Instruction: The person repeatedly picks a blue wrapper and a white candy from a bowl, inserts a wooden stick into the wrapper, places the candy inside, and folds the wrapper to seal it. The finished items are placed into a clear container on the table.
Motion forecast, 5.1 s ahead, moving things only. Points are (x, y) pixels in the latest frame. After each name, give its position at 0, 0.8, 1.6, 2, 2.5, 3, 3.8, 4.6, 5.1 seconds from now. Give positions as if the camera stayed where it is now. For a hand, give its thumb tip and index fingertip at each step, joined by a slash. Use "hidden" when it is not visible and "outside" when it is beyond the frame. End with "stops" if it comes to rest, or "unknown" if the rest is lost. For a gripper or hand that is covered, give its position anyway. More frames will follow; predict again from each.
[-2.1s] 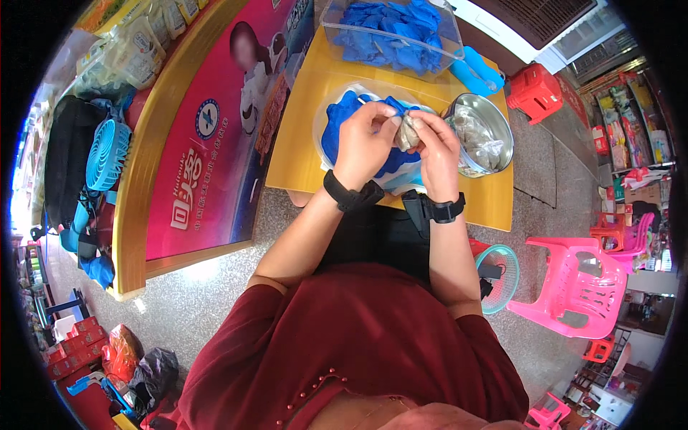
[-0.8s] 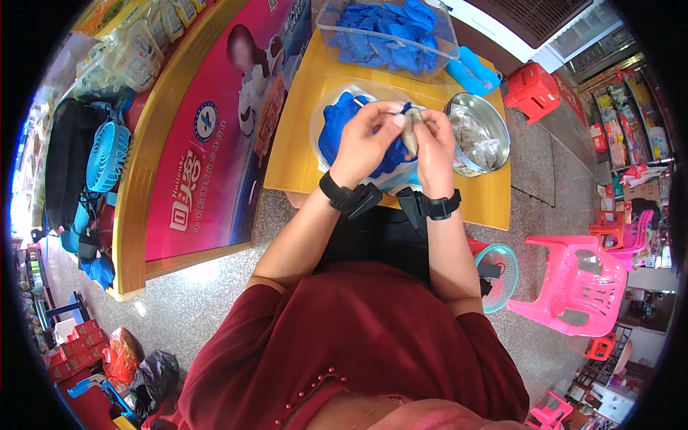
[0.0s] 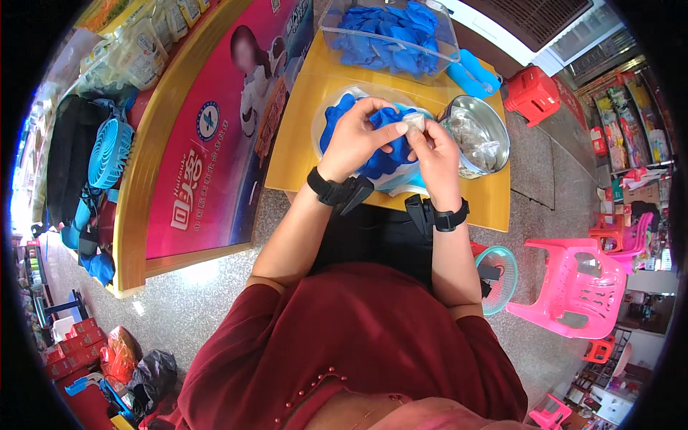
blue fabric wrapper: (389, 120) (385, 115) (408, 102) (408, 106) (400, 111) (384, 117) (401, 112) (414, 112) (400, 109)
small whitish packet: (414, 124) (396, 141) (407, 133) (417, 132) (408, 141) (396, 148) (404, 151) (417, 145) (394, 146)
left hand: (403, 123)/(398, 114) (394, 114)/(395, 111) (400, 123)/(390, 99) (404, 130)/(403, 119) (395, 117)/(385, 95) (389, 111)/(385, 105) (411, 122)/(403, 103) (410, 131)/(407, 117) (387, 109)/(394, 114)
right hand: (406, 131)/(405, 124) (397, 133)/(397, 126) (410, 123)/(406, 121) (415, 122)/(419, 120) (408, 127)/(406, 124) (398, 135)/(397, 135) (406, 125)/(405, 130) (423, 124)/(424, 122) (402, 139)/(400, 133)

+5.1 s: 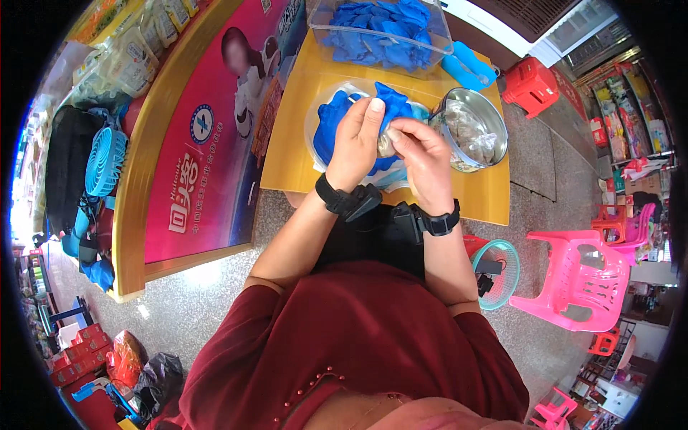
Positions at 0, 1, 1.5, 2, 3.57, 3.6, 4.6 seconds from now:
blue fabric wrapper: (391, 104) (390, 121) (388, 120) (385, 108) (398, 104) (398, 104) (381, 121)
small whitish packet: (387, 142) (407, 118) (405, 118) (402, 125) (412, 125) (409, 126) (390, 134)
left hand: (378, 104)/(386, 110) (406, 121)/(404, 100) (387, 107)/(395, 103) (376, 101)/(374, 90) (397, 121)/(395, 110) (393, 118)/(391, 107) (380, 104)/(383, 105)
right hand: (394, 134)/(392, 128) (417, 118)/(412, 117) (412, 117)/(415, 108) (398, 126)/(401, 112) (405, 128)/(410, 115) (402, 131)/(407, 116) (392, 128)/(389, 127)

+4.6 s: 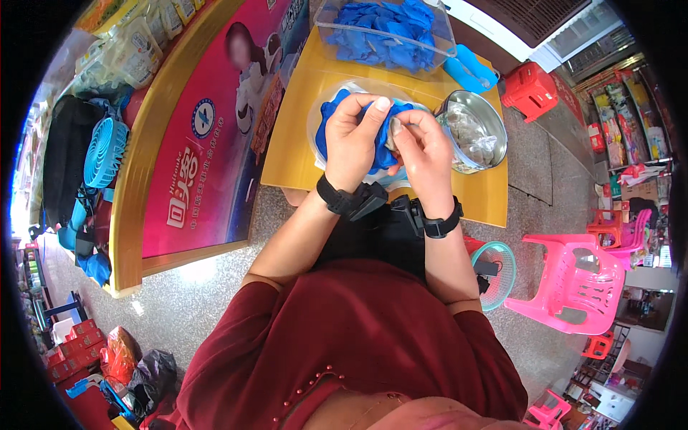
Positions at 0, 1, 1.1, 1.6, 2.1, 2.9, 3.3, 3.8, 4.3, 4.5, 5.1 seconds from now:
blue fabric wrapper: (385, 120) (369, 109) (357, 105) (391, 115) (407, 137) (401, 109) (404, 117) (405, 118) (420, 127) (428, 129) (432, 136)
small whitish packet: (393, 133) (382, 129) (376, 118) (399, 115) (407, 128) (394, 124) (392, 117) (411, 107) (420, 111) (422, 115) (425, 121)
left hand: (385, 103)/(387, 105) (379, 99)/(382, 96) (367, 93)/(367, 91) (396, 118)/(392, 83) (406, 123)/(419, 108) (402, 128)/(400, 89) (396, 121)/(392, 85) (408, 128)/(400, 98) (406, 128)/(403, 113) (406, 132)/(410, 116) (420, 142)/(425, 127)
right hand: (395, 127)/(392, 127) (385, 126)/(400, 102) (379, 138)/(388, 116) (424, 119)/(429, 117) (425, 115)/(430, 113) (413, 131)/(412, 134) (412, 119)/(419, 117) (438, 104)/(434, 113) (445, 108)/(442, 112) (452, 110)/(447, 113) (454, 117)/(448, 118)

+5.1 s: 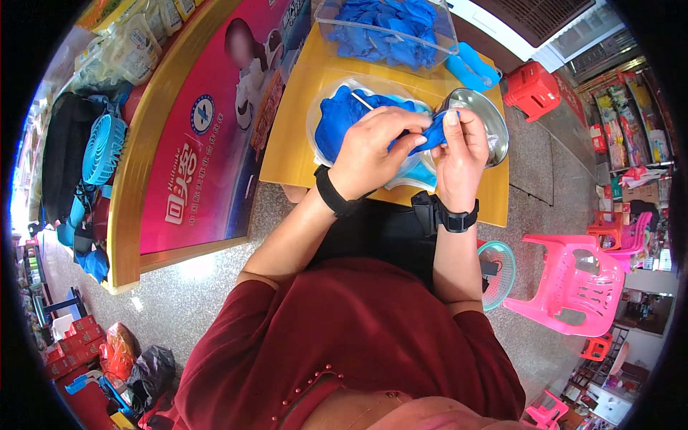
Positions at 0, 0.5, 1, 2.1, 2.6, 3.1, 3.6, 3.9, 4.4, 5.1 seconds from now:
blue fabric wrapper: (432, 133) (422, 119) (402, 123) (386, 101) (379, 108) (379, 102) (386, 89) (380, 98) (415, 110) (425, 104)
small whitish packet: (426, 118) (420, 103) (409, 119) (391, 109) (386, 107) hidden hidden hidden hidden hidden
left hand: (420, 140)/(425, 124) (407, 122)/(404, 93) (392, 116)/(389, 96) (376, 103)/(377, 91) (364, 73)/(386, 90) (369, 66)/(388, 83) (385, 65)/(400, 77) (366, 59)/(382, 72) (400, 111)/(400, 96) (403, 90)/(409, 71)
right hand: (455, 115)/(449, 115) (448, 118)/(446, 112) (414, 121)/(404, 117) (391, 115)/(397, 107) (388, 116)/(387, 108) (389, 110)/(388, 97) (382, 124)/(389, 88) (379, 126)/(385, 97) (425, 101)/(427, 102) (419, 108)/(429, 99)

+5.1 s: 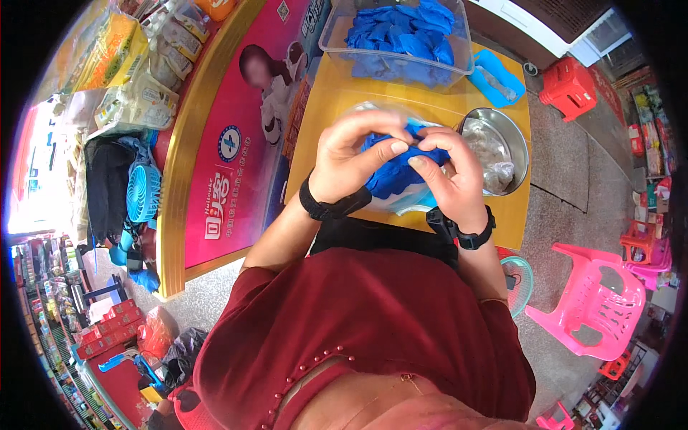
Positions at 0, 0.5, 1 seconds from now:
blue fabric wrapper: (419, 155) (400, 141) (390, 148)
left hand: (397, 141)/(401, 123) (386, 123)/(395, 117) (384, 124)/(396, 128)
right hand: (414, 158)/(425, 147) (405, 155)/(410, 138) (392, 166)/(396, 146)

